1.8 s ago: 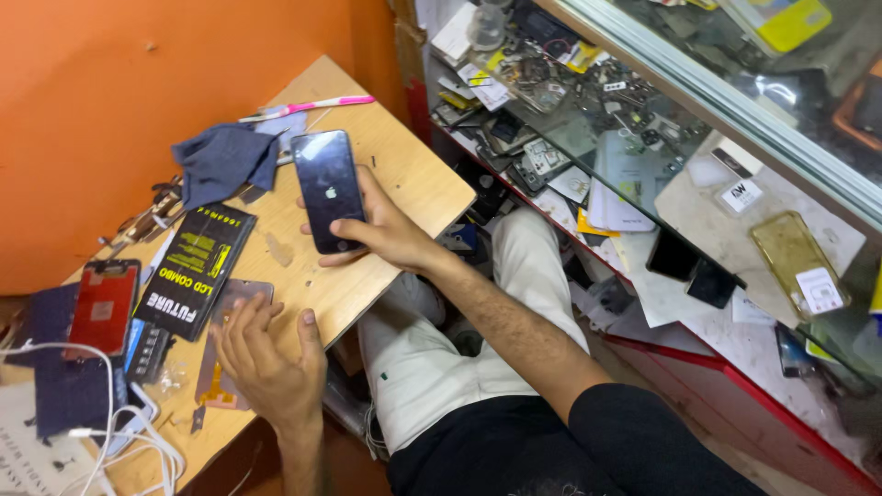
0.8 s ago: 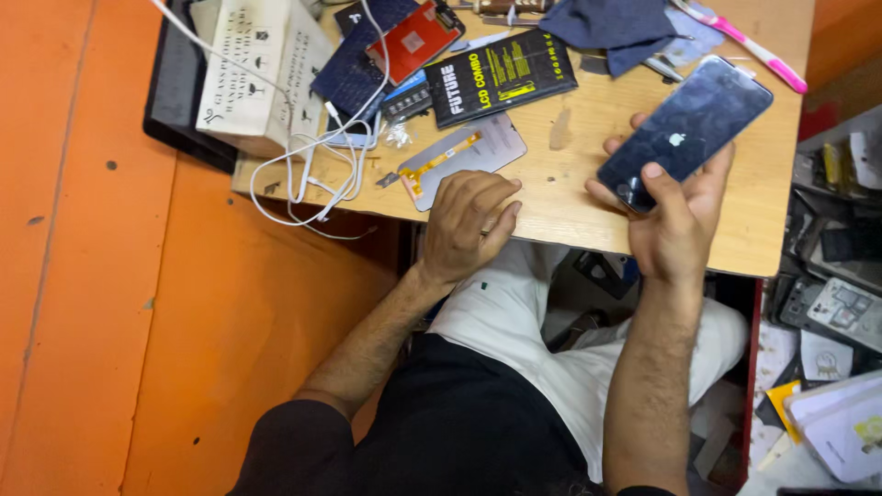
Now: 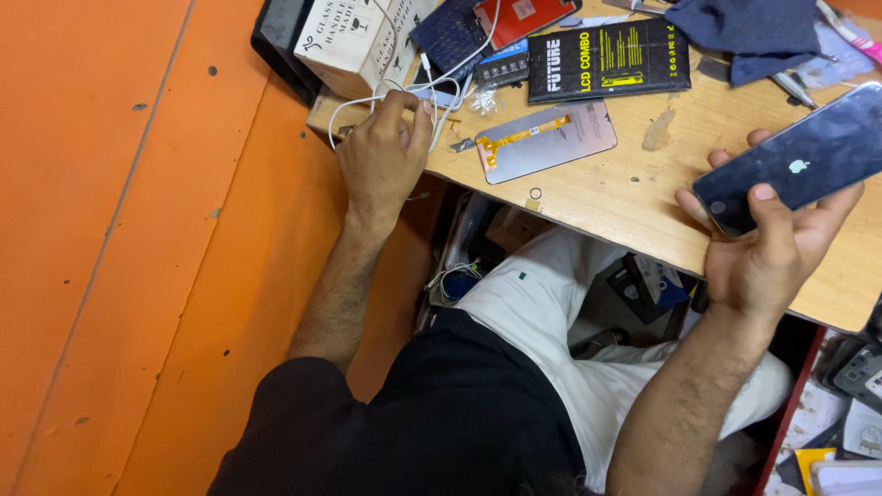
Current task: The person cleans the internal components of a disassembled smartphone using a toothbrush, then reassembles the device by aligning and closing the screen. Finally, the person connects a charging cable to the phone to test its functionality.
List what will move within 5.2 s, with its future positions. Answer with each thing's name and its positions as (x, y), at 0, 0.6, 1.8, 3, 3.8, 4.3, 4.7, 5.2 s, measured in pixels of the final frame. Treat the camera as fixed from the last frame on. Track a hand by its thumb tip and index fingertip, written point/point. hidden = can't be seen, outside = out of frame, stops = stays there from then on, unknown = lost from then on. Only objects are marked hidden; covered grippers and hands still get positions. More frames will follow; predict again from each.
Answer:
black iPhone: (797, 163) (803, 155) (794, 156) (795, 157) (787, 164) (802, 156) (809, 179) (814, 195)
long white charging cable: (485, 41) (485, 41) (485, 41) (431, 73) (382, 90) (445, 97) (497, 103) (567, 111)
tangled white cable: (436, 117) (433, 116) (486, 67) (495, 105) (457, 156) stops
left hand: (427, 106)/(417, 112) (414, 89)/(402, 100) (491, 113)/(481, 96) (452, 141)/(440, 141) (391, 126)/(393, 139) unknown
right hand: (755, 192)/(840, 149) (756, 183)/(846, 140) (752, 185)/(841, 143) (756, 187)/(850, 145) (756, 186)/(806, 146) (758, 183)/(865, 145) (798, 216)/(831, 151) (849, 226)/(819, 162)

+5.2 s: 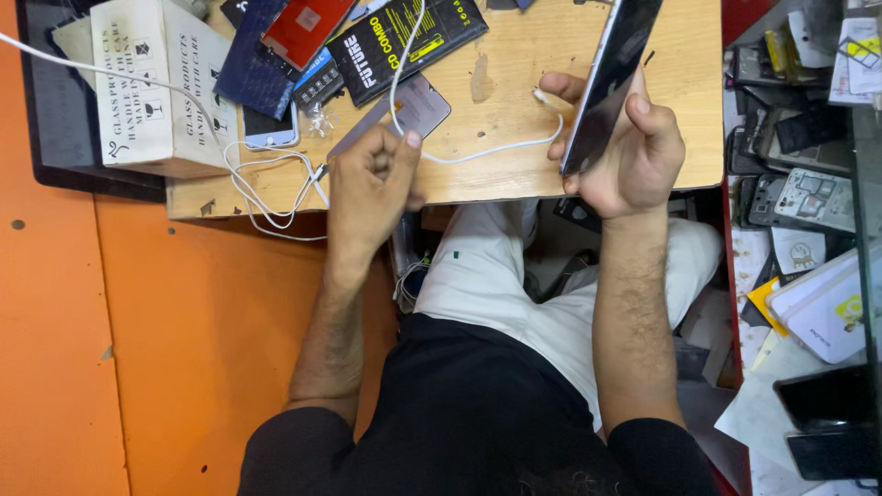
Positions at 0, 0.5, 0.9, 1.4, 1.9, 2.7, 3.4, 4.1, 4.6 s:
black iPhone: (611, 80) (652, 74) (683, 64) (654, 68) (649, 68) (650, 69) (689, 48) outside (878, 253)
long white charging cable: (395, 94) (396, 103) (386, 98) (388, 92) (398, 88) (393, 85) (425, 45) (436, 32) (550, 7)
left hand: (417, 131)/(408, 158) (586, 92)/(559, 70) (555, 75)/(543, 64) (572, 118)/(565, 104) (579, 117)/(571, 104) (574, 115)/(561, 117) (592, 197)/(572, 192) (585, 220)/(553, 210) (580, 165)/(573, 137)
right hand: (647, 96)/(603, 47) (704, 73)/(656, 50) (637, 99)/(721, 42) (634, 84)/(668, 37) (630, 87)/(667, 40) (603, 98)/(675, 45) (658, 102)/(718, 35) (843, 161)/outside (842, 316)/(870, 248)

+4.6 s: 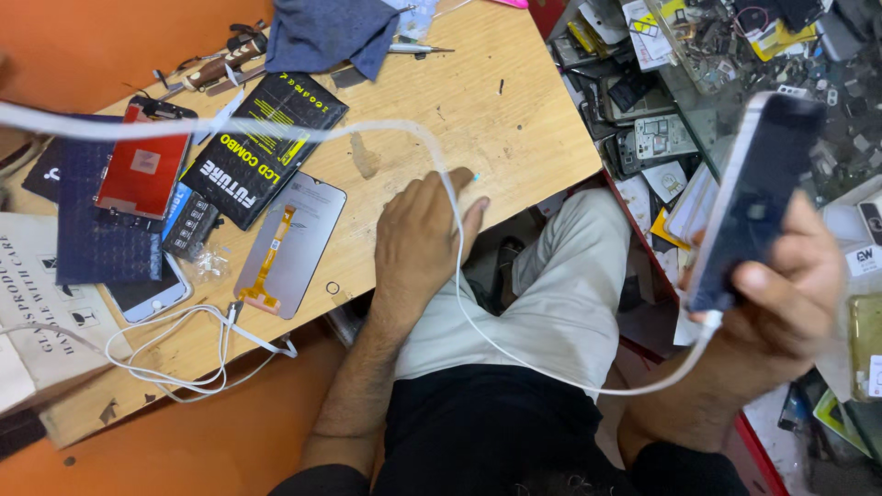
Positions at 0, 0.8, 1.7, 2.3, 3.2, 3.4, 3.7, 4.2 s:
black iPhone: (755, 204) (573, 165) (546, 157) (531, 145) stops
long white charging cable: (420, 134) (404, 136) (376, 136) (381, 126) stops
left hand: (485, 202)/(466, 180) (407, 179)/(396, 185) (405, 184)/(393, 185) (405, 185)/(393, 190) (437, 180)/(416, 165) (445, 168)/(424, 150) stops
right hand: (752, 264)/(742, 193) (580, 197)/(604, 165) (566, 223)/(588, 166) (627, 105)/(622, 98) (589, 113)/(585, 86) stops

